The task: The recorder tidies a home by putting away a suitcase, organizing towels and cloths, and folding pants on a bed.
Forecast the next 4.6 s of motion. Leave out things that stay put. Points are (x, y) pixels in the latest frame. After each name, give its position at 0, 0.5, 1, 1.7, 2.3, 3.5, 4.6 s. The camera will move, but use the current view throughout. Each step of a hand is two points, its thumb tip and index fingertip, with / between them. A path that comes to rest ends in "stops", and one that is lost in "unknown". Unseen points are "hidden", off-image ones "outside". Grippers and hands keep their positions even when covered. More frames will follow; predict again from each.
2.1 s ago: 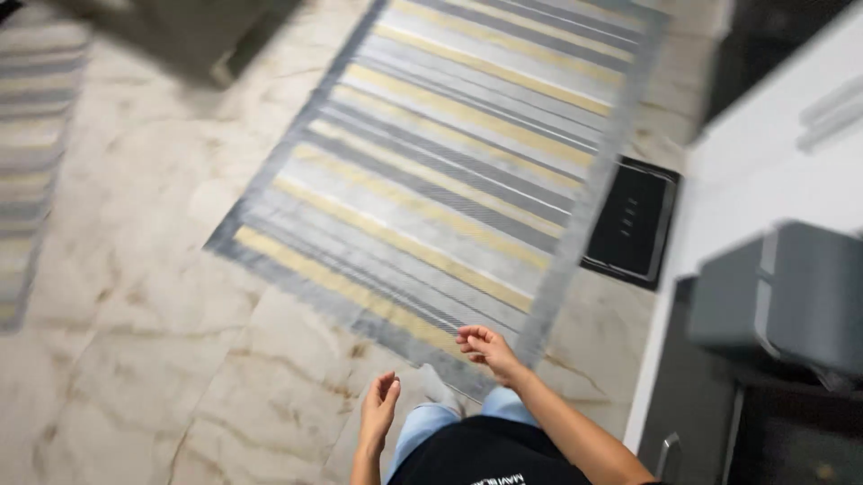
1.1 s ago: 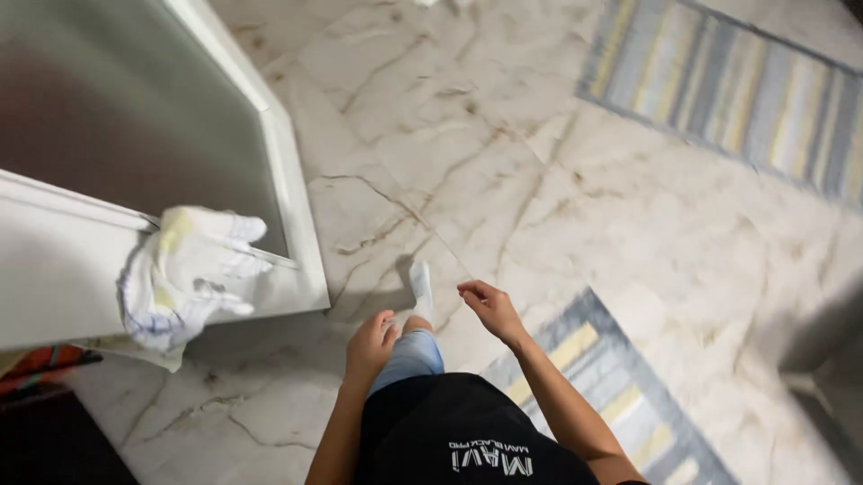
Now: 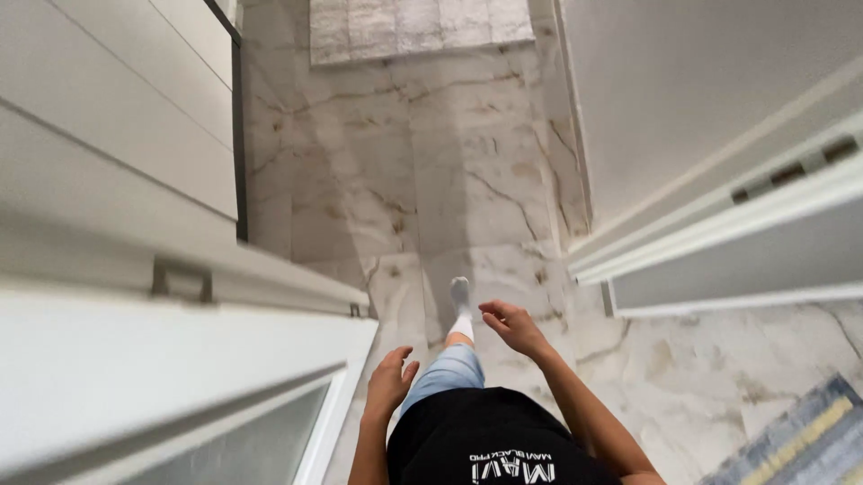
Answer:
left hand: (417, 364)/(411, 350) (464, 60)/(461, 49) outside outside outside outside outside
right hand: (486, 317)/(483, 308) (540, 114)/(541, 114) outside outside outside outside outside

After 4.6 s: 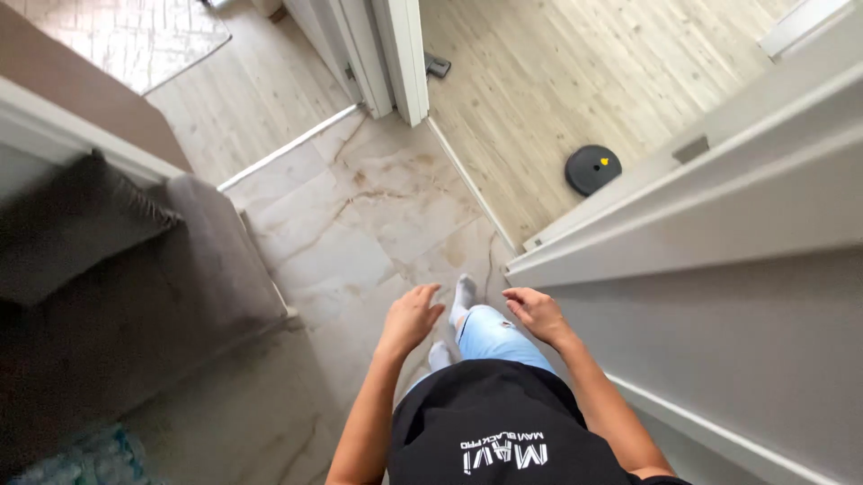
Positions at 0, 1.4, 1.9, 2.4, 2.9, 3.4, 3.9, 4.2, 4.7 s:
left hand: (440, 308)/(436, 287) outside outside outside outside outside outside outside outside
right hand: (510, 303)/(508, 292) outside outside outside outside outside outside outside outside

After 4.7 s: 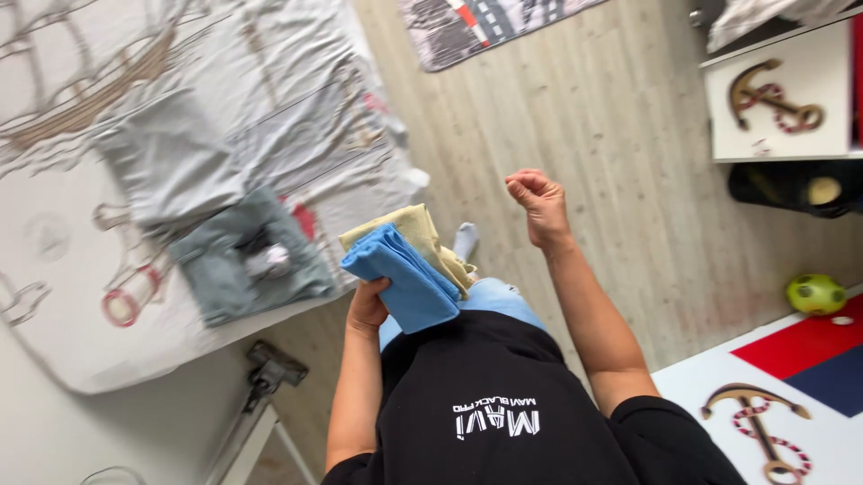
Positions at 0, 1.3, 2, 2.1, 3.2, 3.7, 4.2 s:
folded blue and yellow cloths: (403, 272) outside outside outside hidden hidden hidden
left hand: (389, 278)/(394, 251) outside outside outside unknown
right hand: (512, 185)/(513, 181) outside outside outside unknown

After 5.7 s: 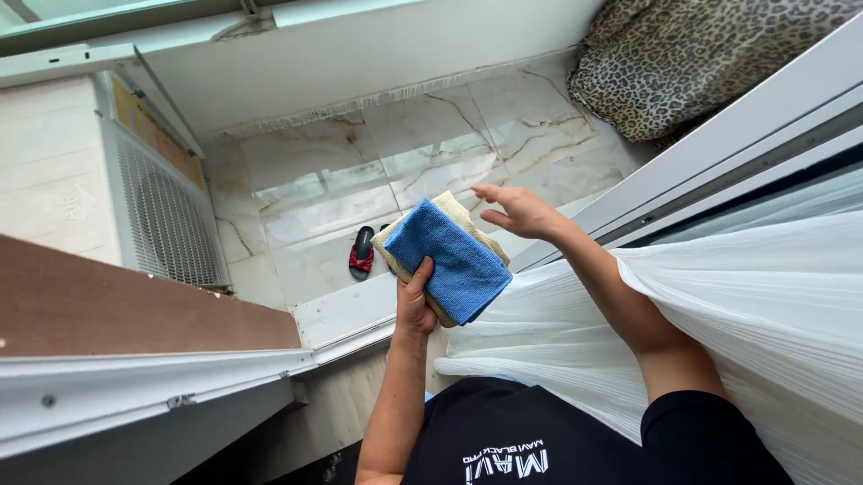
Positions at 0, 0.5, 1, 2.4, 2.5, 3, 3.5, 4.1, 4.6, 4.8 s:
folded blue and yellow cloths: (445, 259) outside outside outside outside outside outside hidden hidden hidden
sheer white curtain: (762, 323) (741, 322) (380, 445) hidden hidden hidden hidden hidden hidden hidden
left hand: (427, 260)/(429, 248) outside/(435, 473) outside outside outside outside outside unknown
right hand: (482, 217)/(471, 186) (524, 433)/outside outside outside outside outside outside unknown

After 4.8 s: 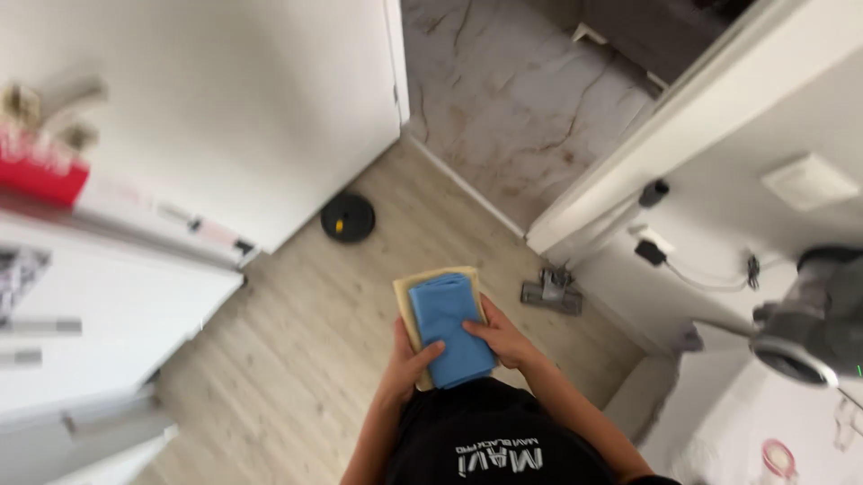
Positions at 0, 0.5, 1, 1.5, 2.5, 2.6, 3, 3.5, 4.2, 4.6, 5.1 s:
folded blue and yellow cloths: (446, 327) (549, 56) outside outside outside outside outside outside outside outside outside
left hand: (441, 348)/(413, 309) (541, 50)/(527, 32) outside outside outside outside outside outside outside outside outside
right hand: (463, 327)/(461, 294) (557, 58)/(560, 49) outside outside outside outside outside outside outside outside outside

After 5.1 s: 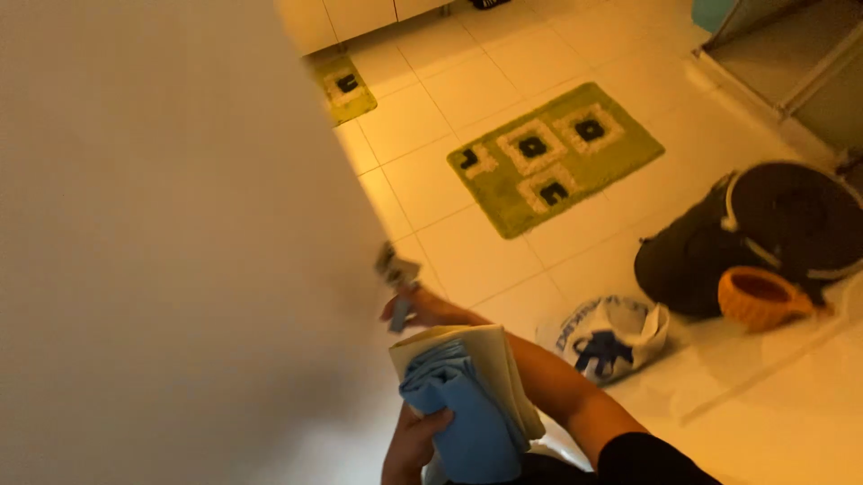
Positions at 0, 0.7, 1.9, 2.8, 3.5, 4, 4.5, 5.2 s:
folded blue and yellow cloths: (464, 404) (446, 127) outside outside outside (426, 3) (433, 27) (436, 6)
white cabinet door with metal handle: hidden (432, 6) (432, 6) outside outside outside stops
left hand: (449, 410)/(442, 369) (438, 127)/(433, 121) outside outside outside (426, 1)/(424, 5) (431, 26)/(429, 28) (426, 8)/(428, 11)
right hand: (405, 285)/(391, 305) (472, 94)/(457, 104) outside outside outside (460, 34)/(464, 36) (456, 59)/(463, 62) (428, 7)/(427, 4)

